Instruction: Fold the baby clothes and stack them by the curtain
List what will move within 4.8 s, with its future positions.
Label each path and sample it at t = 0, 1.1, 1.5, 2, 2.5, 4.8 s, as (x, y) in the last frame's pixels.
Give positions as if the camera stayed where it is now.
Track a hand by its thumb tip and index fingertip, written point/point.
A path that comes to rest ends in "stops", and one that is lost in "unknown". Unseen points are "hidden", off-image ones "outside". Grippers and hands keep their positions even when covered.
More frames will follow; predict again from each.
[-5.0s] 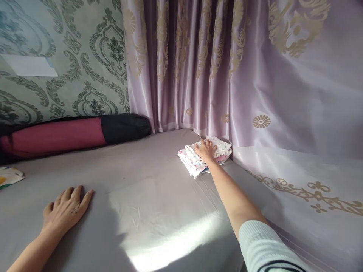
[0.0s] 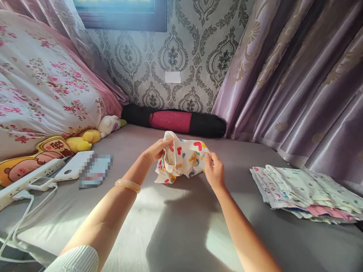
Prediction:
white baby shirt with colorful letter print: (181, 159) (185, 171) (190, 169) (193, 170) (195, 171) (195, 136)
left hand: (176, 142)/(176, 144) (185, 148)/(186, 150) (179, 155)/(177, 153) (178, 150)/(179, 154) (179, 167)/(177, 162) (173, 92)/(174, 95)
right hand: (206, 155)/(201, 155) (194, 160)/(190, 156) (205, 155)/(201, 156) (210, 155)/(208, 157) (212, 156)/(211, 157) (239, 102)/(235, 107)

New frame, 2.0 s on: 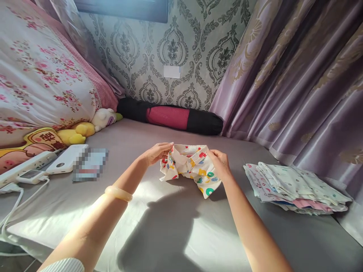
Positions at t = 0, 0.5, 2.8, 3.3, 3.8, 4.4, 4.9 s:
white baby shirt with colorful letter print: (190, 165) (192, 166) (193, 132) (202, 119) (190, 128) (194, 122) (196, 148)
left hand: (176, 145)/(177, 149) (176, 162)/(175, 157) (174, 86)/(174, 89) (171, 67)/(173, 70) (170, 82)/(171, 84) (163, 71)/(166, 74) (63, 10)/(97, 35)
right hand: (207, 151)/(205, 154) (209, 152)/(208, 154) (238, 100)/(234, 105) (264, 86)/(255, 86) (239, 100)/(234, 103) (256, 89)/(247, 89) outside/(340, 71)

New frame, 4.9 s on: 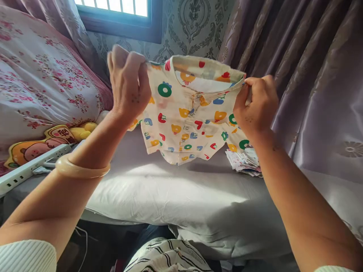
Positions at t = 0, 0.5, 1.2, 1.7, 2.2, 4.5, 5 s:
white baby shirt with colorful letter print: (188, 117) (182, 150) (180, 176) (178, 177) (177, 171) stops
left hand: (143, 64)/(149, 69) (158, 90)/(157, 94) (166, 138)/(167, 138) (164, 140)/(166, 140) (165, 137)/(166, 137) (155, 137)/(152, 139) (152, 139)/(151, 135)
right hand: (245, 85)/(238, 84) (219, 104)/(216, 104) (201, 141)/(199, 144) (197, 143)/(196, 145) (195, 140)/(193, 143) (201, 144)/(201, 142) (204, 144)/(207, 147)

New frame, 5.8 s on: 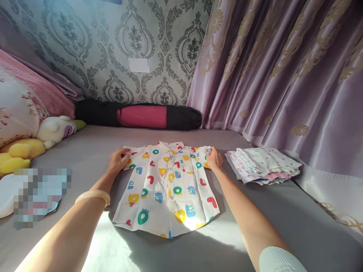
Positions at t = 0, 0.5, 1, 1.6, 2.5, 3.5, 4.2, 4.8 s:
left hand: (128, 155)/(131, 152) (128, 155)/(130, 153) (126, 155)/(127, 152) (157, 154)/(157, 149) (160, 155)/(159, 151) (132, 196)/(123, 201) unknown
right hand: (210, 151)/(209, 150) (212, 155)/(211, 154) (211, 155)/(211, 152) (181, 154)/(183, 149) (179, 154)/(182, 148) (206, 190)/(216, 198) (208, 195)/(218, 202) (182, 179)/(183, 167)

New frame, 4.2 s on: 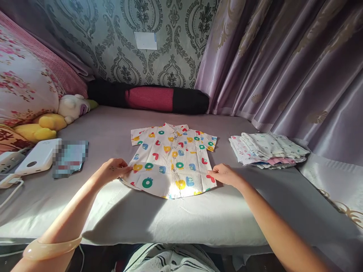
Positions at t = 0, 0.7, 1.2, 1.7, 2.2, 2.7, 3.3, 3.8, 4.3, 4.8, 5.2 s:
right hand: (208, 172)/(217, 178) (185, 157)/(187, 147) (190, 158)/(188, 150) (218, 162)/(212, 159) (218, 162)/(212, 159) (217, 163)/(212, 160) (218, 164)/(213, 162) (215, 165)/(209, 162) (210, 168)/(205, 163) (203, 171)/(198, 161) (189, 168)/(187, 156)

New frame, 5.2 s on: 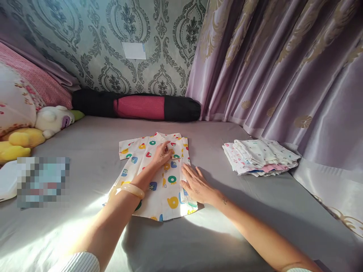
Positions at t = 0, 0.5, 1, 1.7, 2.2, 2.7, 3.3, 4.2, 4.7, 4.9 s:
left hand: (172, 151)/(171, 142) (170, 153)/(172, 143) (170, 152)/(171, 144) (165, 150)/(167, 143) (165, 150)/(169, 144) (167, 152)/(171, 145) (173, 153)/(176, 147) (164, 143)/(168, 143) (158, 155)/(158, 149) (149, 171)/(149, 162)
right hand: (182, 182)/(179, 168) (179, 160)/(181, 153) (182, 147)/(183, 141) (172, 145)/(178, 139) (176, 160)/(179, 151) (176, 164)/(179, 154) (184, 155)/(184, 149) (169, 143)/(176, 138) stops

